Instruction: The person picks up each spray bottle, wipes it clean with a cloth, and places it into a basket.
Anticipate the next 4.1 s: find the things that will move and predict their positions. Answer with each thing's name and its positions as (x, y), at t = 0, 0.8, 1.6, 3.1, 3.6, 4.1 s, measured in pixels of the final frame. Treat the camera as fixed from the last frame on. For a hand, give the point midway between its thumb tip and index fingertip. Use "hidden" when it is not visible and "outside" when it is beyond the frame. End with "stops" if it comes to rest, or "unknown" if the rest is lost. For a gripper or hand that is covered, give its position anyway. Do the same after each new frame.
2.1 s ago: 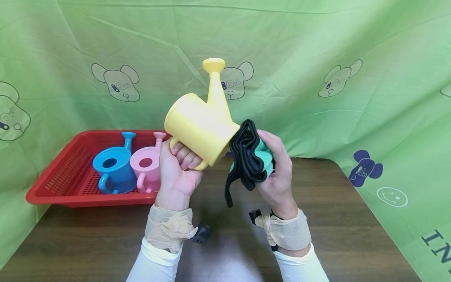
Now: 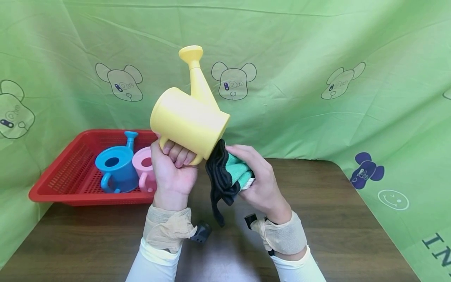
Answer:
yellow watering can: (189, 123) (195, 125) (201, 130) (211, 138) (213, 144) (217, 155)
green cloth with black trim: (228, 172) (238, 170) (256, 160) (255, 158) (260, 155) (260, 155)
left hand: (170, 143) (173, 144) (174, 143) (191, 152) (202, 164) (211, 168)
right hand: (231, 163) (243, 158) (265, 149) (259, 147) (265, 146) (268, 147)

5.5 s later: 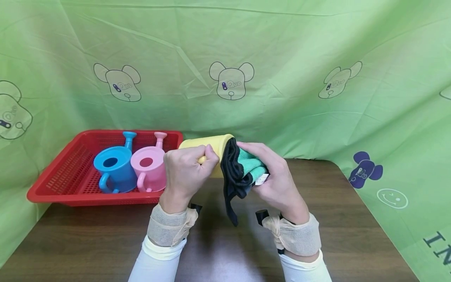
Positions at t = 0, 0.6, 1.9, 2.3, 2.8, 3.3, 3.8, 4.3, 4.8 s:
yellow watering can: (214, 146) (217, 153) (200, 163) (212, 188) (228, 199) (232, 200) (237, 196) (237, 193) (239, 202)
green cloth with black trim: (242, 168) (253, 170) (257, 153) (259, 163) (259, 164) (260, 164) (265, 165) (269, 166) (268, 171)
left hand: (207, 159) (208, 161) (166, 153) (180, 168) (195, 174) (203, 176) (210, 176) (212, 176) (217, 181)
right hand: (245, 159) (256, 163) (268, 157) (263, 158) (261, 159) (262, 161) (267, 162) (270, 161) (269, 169)

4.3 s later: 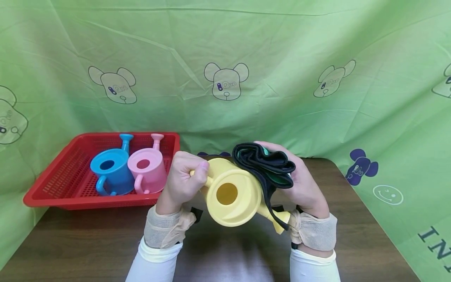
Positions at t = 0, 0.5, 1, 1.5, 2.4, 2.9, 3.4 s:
yellow watering can: (232, 193) (234, 202) (241, 219) (245, 226) (241, 216) (227, 195) (199, 166)
green cloth with black trim: (264, 165) (263, 171) (256, 176) (254, 179) (266, 180) (276, 168) (297, 152)
left hand: (207, 177) (212, 181) (222, 191) (229, 196) (227, 189) (208, 176) (170, 157)
right hand: (264, 161) (264, 169) (259, 173) (256, 175) (269, 181) (274, 162) (297, 150)

